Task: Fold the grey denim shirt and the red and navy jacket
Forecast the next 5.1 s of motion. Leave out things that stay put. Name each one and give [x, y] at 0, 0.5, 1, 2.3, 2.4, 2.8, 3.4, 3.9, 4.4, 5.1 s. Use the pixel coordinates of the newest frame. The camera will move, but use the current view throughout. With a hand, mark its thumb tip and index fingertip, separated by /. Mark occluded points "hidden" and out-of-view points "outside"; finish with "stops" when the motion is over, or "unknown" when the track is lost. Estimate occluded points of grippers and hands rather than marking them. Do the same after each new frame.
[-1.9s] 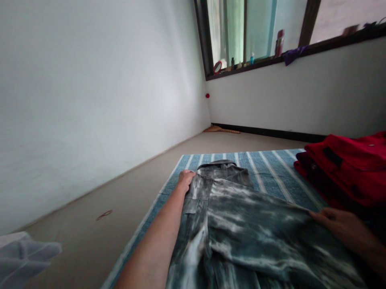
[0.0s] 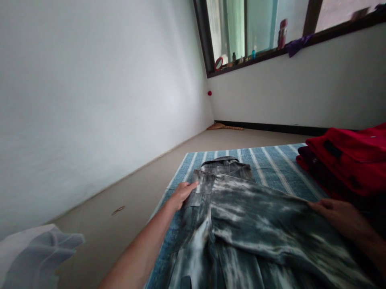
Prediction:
grey tie-dye denim shirt: [229, 231] [226, 237] [230, 247] [226, 260] [226, 260] [226, 258] [227, 255] [227, 267] [234, 284] outside
left hand: [199, 183]/[195, 192] [197, 196]/[196, 193] [212, 225]/[210, 208] [215, 226]/[211, 207] [215, 226]/[211, 208] [214, 225]/[211, 207] [218, 225]/[211, 207] [215, 255]/[211, 231] [222, 257]/[213, 229] [224, 257]/[215, 228]
right hand: [308, 201]/[314, 215] [311, 201]/[316, 216] [308, 201]/[313, 206] [214, 254]/[211, 253] [214, 252]/[214, 254] [212, 263]/[214, 262] [217, 278]/[220, 283] [221, 285]/[216, 285] [235, 259]/[230, 250] unknown

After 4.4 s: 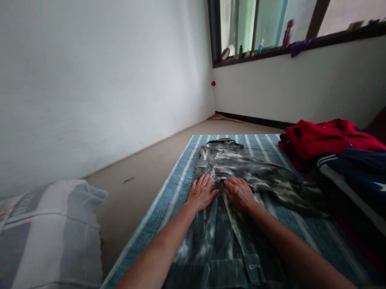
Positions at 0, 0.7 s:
right hand: [226, 189]/[224, 186] [208, 272]/[213, 270]

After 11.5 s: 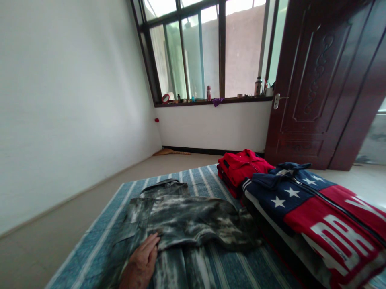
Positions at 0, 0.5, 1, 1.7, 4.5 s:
grey tie-dye denim shirt: [172, 237] [171, 239] [170, 252] [173, 264] [179, 261]
left hand: [155, 248]/[161, 239] [156, 247]/[161, 239] [155, 249]/[161, 238] [163, 256]/[169, 249] [170, 258]/[179, 242]

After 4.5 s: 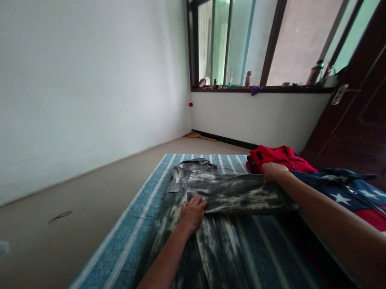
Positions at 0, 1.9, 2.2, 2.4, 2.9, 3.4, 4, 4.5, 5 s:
grey tie-dye denim shirt: [208, 215] [205, 203] [200, 214] [199, 216] [200, 215] [201, 212] [202, 214] [200, 215] [197, 213]
left hand: [201, 211]/[208, 203] [199, 169]/[201, 172] [200, 181]/[201, 179] [198, 184]/[202, 178] [203, 177]/[202, 179] [200, 174]/[200, 170] [200, 174]/[200, 171] [200, 176]/[203, 172] [208, 177]/[209, 177]

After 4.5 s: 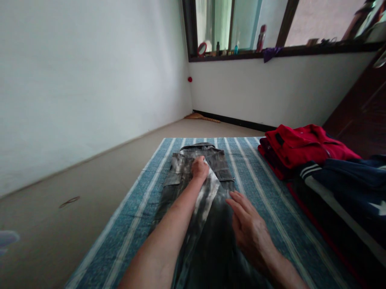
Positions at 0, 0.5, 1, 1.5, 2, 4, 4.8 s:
grey tie-dye denim shirt: [205, 207] [202, 208] [198, 217] [202, 215] [202, 217] [203, 257] [196, 218]
left hand: [203, 163]/[206, 158] [213, 166]/[214, 165] [219, 190]/[213, 179] [214, 231]/[205, 203] [213, 269]/[200, 227] outside unknown
right hand: [236, 216]/[223, 202] [208, 225]/[213, 201] [209, 226]/[215, 203] [211, 226]/[214, 203] [209, 226]/[214, 203] outside unknown

